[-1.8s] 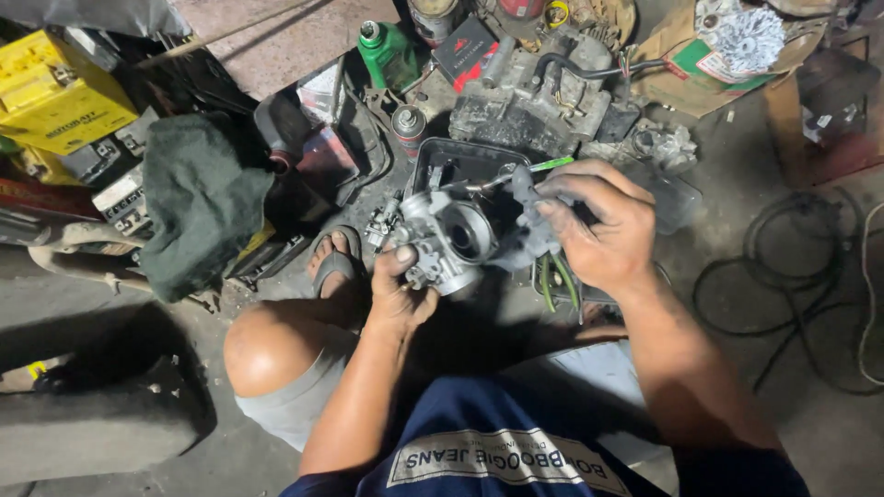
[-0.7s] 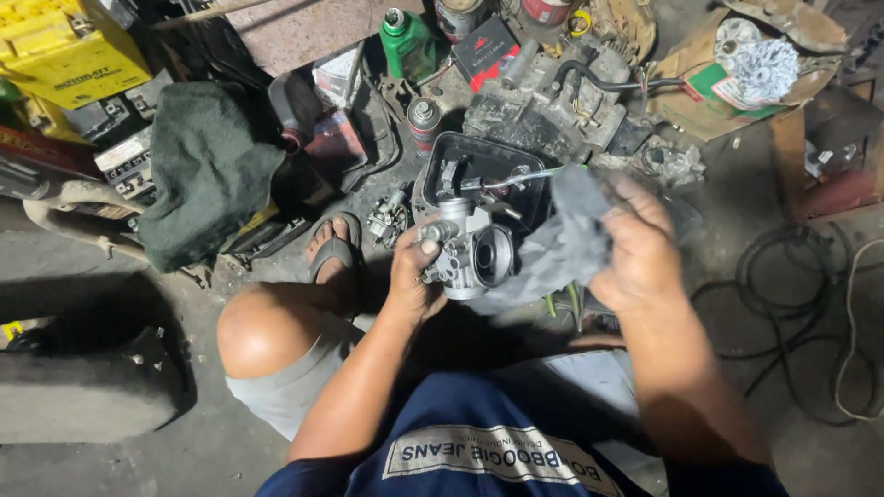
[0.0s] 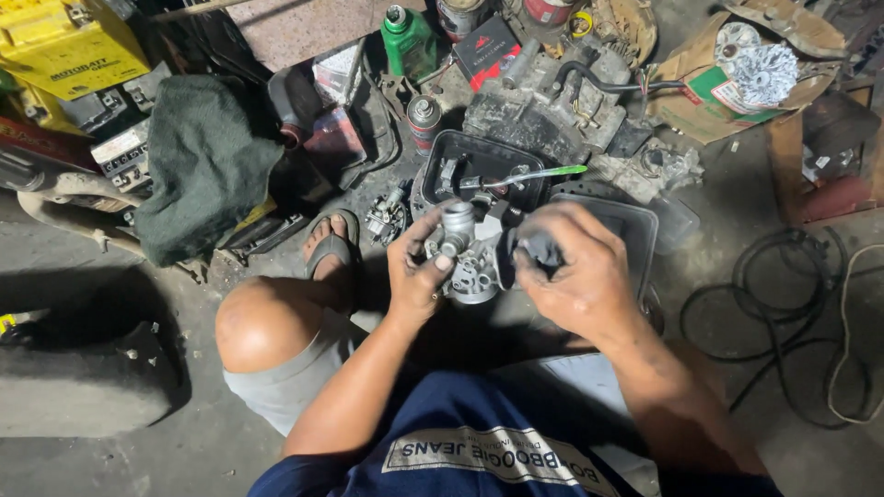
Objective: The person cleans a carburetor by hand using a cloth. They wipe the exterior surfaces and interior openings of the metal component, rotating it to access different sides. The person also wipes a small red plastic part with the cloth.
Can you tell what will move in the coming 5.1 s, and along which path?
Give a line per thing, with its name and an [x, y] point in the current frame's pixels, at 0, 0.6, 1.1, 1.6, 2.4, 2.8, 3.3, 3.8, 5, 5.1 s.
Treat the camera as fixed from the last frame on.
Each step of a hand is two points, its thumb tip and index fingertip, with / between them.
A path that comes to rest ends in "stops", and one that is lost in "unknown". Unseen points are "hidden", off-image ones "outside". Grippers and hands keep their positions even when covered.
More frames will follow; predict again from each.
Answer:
silver metal carburetor: [467, 255] [459, 244] [466, 248] [465, 249] [457, 246] [459, 243] [462, 258] [470, 265] [449, 220] [451, 218]
grey wiping cloth: [533, 253] [512, 251] [528, 247] [522, 248] [495, 258] [494, 245] [492, 252] [487, 265] [523, 227] [514, 230]
left hand: [452, 262]/[455, 208] [449, 258]/[432, 201] [463, 262]/[446, 209] [459, 253]/[456, 245] [437, 237]/[444, 219] [439, 231]/[445, 238] [450, 243]/[451, 257] [447, 245]/[455, 249] [417, 221]/[463, 229] [420, 221]/[461, 229]
right hand: [520, 251]/[522, 233] [508, 241]/[498, 232] [512, 230]/[512, 221] [506, 234]/[501, 233] [500, 263]/[488, 252] [505, 241]/[494, 229] [495, 261]/[492, 245] [497, 272]/[493, 263] [543, 216]/[556, 206] [529, 222]/[538, 208]

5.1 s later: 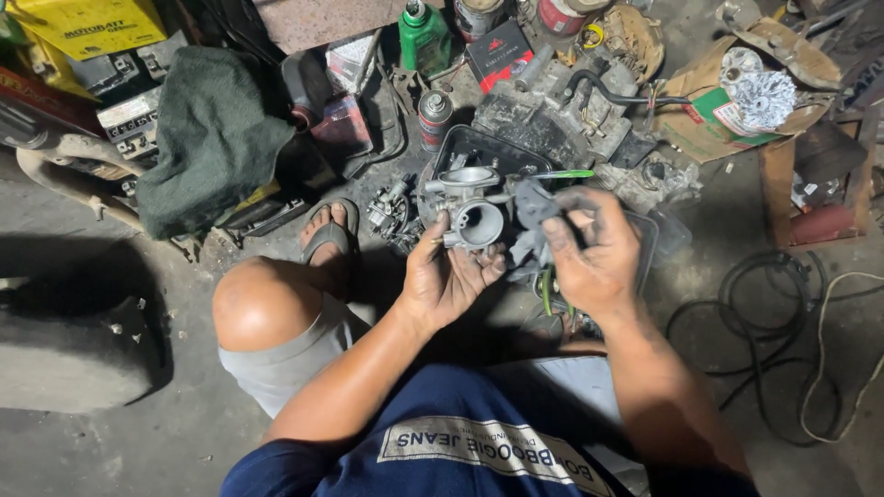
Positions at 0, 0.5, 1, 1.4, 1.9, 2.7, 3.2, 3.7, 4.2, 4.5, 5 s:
silver metal carburetor: [470, 208] [484, 209] [486, 214] [494, 219] [503, 226] [493, 234] [476, 218] [470, 218] [462, 211] [454, 207] [474, 208]
grey wiping cloth: [533, 224] [532, 233] [541, 230] [552, 227] [557, 226] [562, 230] [518, 247] [522, 263] [503, 261] [490, 253] [514, 283]
left hand: [439, 209]/[479, 220] [474, 223]/[470, 219] [481, 228]/[465, 215] [499, 245]/[472, 222] [501, 255]/[470, 223] [501, 271]/[472, 200] [504, 264]/[451, 187] [501, 270]/[439, 188] [497, 257]/[432, 183] [486, 250]/[418, 179] [503, 256]/[432, 176]
right hand: [549, 217]/[559, 204] [529, 228]/[543, 202] [519, 230]/[543, 205] [526, 227]/[547, 197] [522, 230]/[550, 202] [546, 235]/[562, 213] [516, 247]/[511, 234] [509, 251]/[531, 232] [502, 240]/[499, 234] [495, 250]/[487, 232] [530, 244]/[526, 232]

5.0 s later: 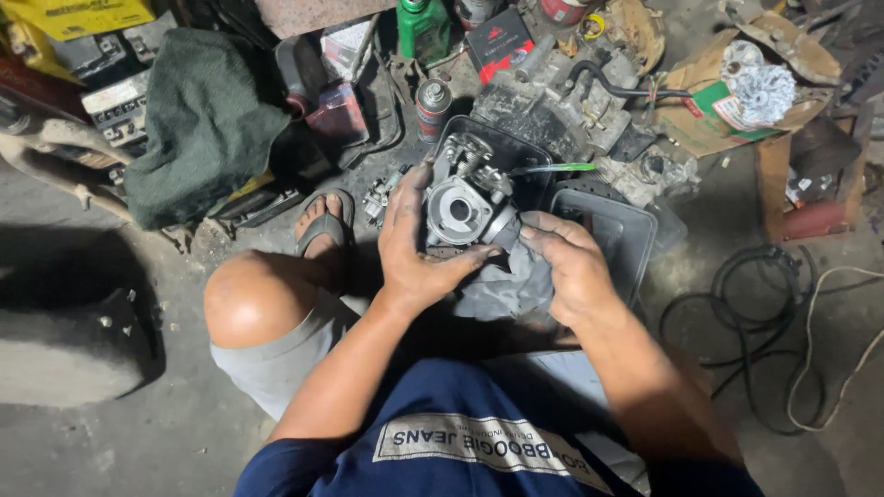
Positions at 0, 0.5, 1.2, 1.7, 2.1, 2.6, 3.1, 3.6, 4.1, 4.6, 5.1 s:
silver metal carburetor: [467, 200] [449, 197] [463, 214] [460, 221] [471, 223] [480, 231] [480, 235] stops
grey wiping cloth: [507, 276] [570, 235] [520, 229] [514, 234] [519, 255] [542, 248] [537, 247] [525, 253] [527, 243] [535, 235] [533, 244]
left hand: [496, 249]/[424, 168] [420, 226]/[433, 203] [427, 230]/[449, 218] [443, 256]/[443, 187] [463, 273]/[448, 179] [465, 278]/[463, 181] [465, 278]/[463, 186] [459, 274]/[464, 184] [451, 273]/[457, 186] [460, 270]/[465, 191] [459, 275]/[463, 185]
right hand: [523, 236]/[519, 224] [623, 202]/[612, 184] [509, 230]/[511, 221] [505, 250]/[494, 230] [515, 258]/[503, 239] [541, 260]/[530, 243] [532, 253]/[513, 256] [525, 255]/[530, 241] [523, 238]/[516, 218] [543, 239]/[518, 238] [547, 241]/[517, 238]

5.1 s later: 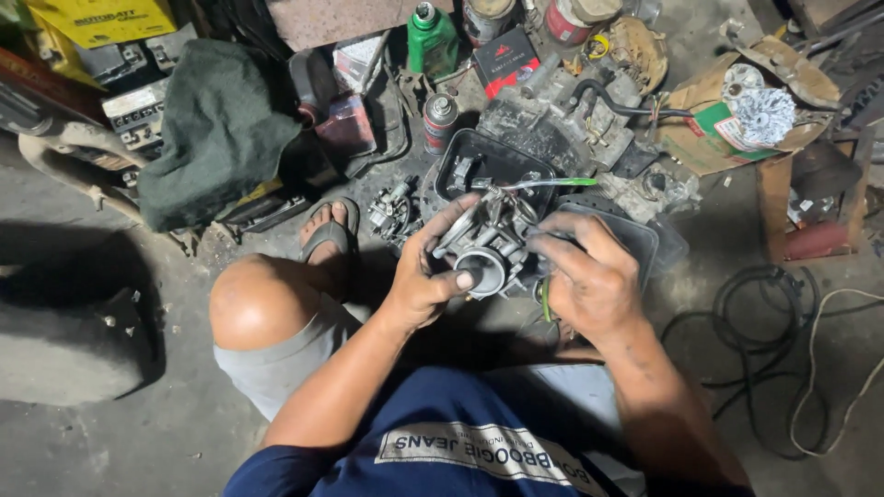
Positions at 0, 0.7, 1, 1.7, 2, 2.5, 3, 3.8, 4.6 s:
silver metal carburetor: [489, 246] [497, 247] [491, 245] [473, 237] [470, 232] [478, 226] [402, 197] [437, 214] [467, 240]
grey wiping cloth: [544, 251] [556, 250] [541, 247] [539, 265] [528, 256] [531, 262] [610, 273] [543, 254] [629, 237]
left hand: [470, 279]/[476, 192] [488, 289]/[483, 205] [467, 261]/[486, 234] [423, 218]/[483, 221] [418, 217]/[481, 212] [424, 221]/[473, 213] [365, 212]/[402, 183] [392, 207]/[440, 211] [425, 229]/[468, 234]
right hand: [558, 249]/[528, 245] [565, 245]/[546, 236] [562, 236]/[536, 228] [530, 254]/[529, 243] [514, 258]/[528, 232] [519, 263]/[519, 243] [702, 256]/[696, 222] [547, 261]/[568, 239] [657, 235]/[678, 231]

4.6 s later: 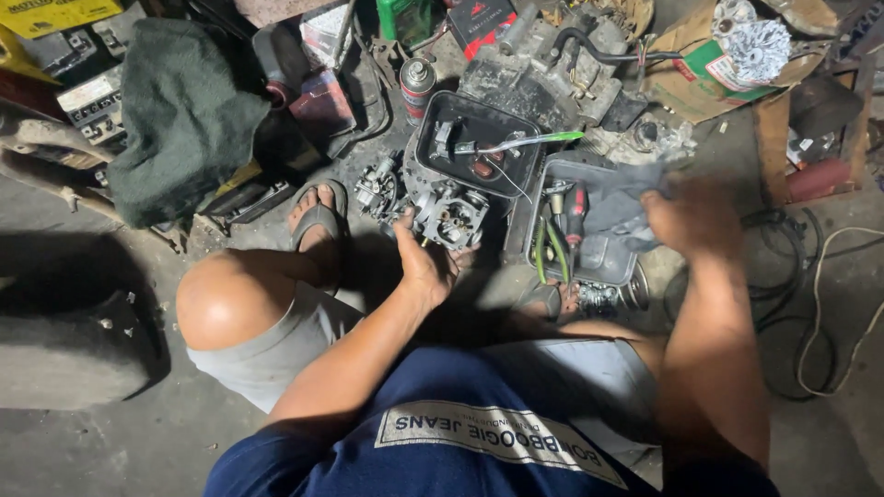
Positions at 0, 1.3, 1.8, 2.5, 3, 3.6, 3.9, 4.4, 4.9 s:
grey wiping cloth: [619, 203] [595, 205] stops
left hand: [407, 210]/[453, 211] [428, 201]/[439, 228] [422, 197]/[427, 208] [468, 218]/[440, 198] [465, 211]/[442, 193] [460, 212]/[435, 183] [461, 207]/[435, 181] [462, 201]/[434, 184] [414, 163]/[408, 109]
right hand: [648, 198]/[671, 193] [467, 260]/[485, 206] [464, 253]/[482, 200] [518, 216]/[520, 197] [518, 214]/[524, 197] [518, 212]/[522, 197] [515, 211]/[519, 194] [510, 207]/[518, 192] [517, 204]/[518, 192]

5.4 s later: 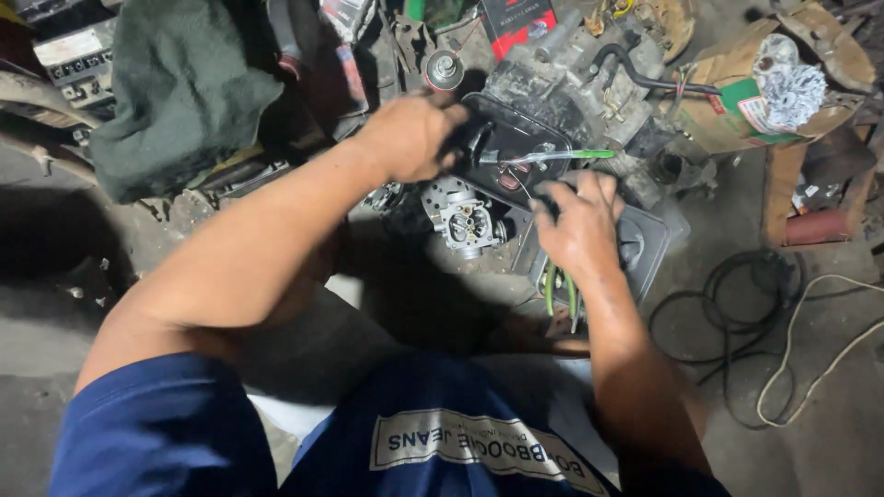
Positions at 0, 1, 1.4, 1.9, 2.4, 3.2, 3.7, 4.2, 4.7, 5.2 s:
grey wiping cloth: [630, 246] [630, 246] [630, 246] [630, 246] [630, 246] [623, 243] [629, 196] [644, 191] [650, 196] [688, 189]
small red plastic float: [511, 178] [511, 178] [517, 178] [535, 179] [529, 167] [538, 144] [569, 161] [571, 179] [574, 182] [597, 153]
left hand: [445, 153]/[455, 114] [463, 159]/[475, 127] [466, 172]/[496, 132] [516, 181]/[521, 162] [499, 172]/[514, 143] [516, 155]/[515, 149] [555, 197]/[554, 175] [574, 196]/[570, 186] [567, 204]/[573, 189] [582, 191]/[583, 168]
right hand: [535, 208]/[540, 192] [517, 196]/[518, 177] [533, 185]/[538, 183] [559, 179]/[547, 167] [636, 213]/[650, 213] [653, 252]/[670, 236] [623, 190]/[639, 173] [586, 177]/[624, 143] [604, 164]/[616, 160] [663, 151]/[683, 141]

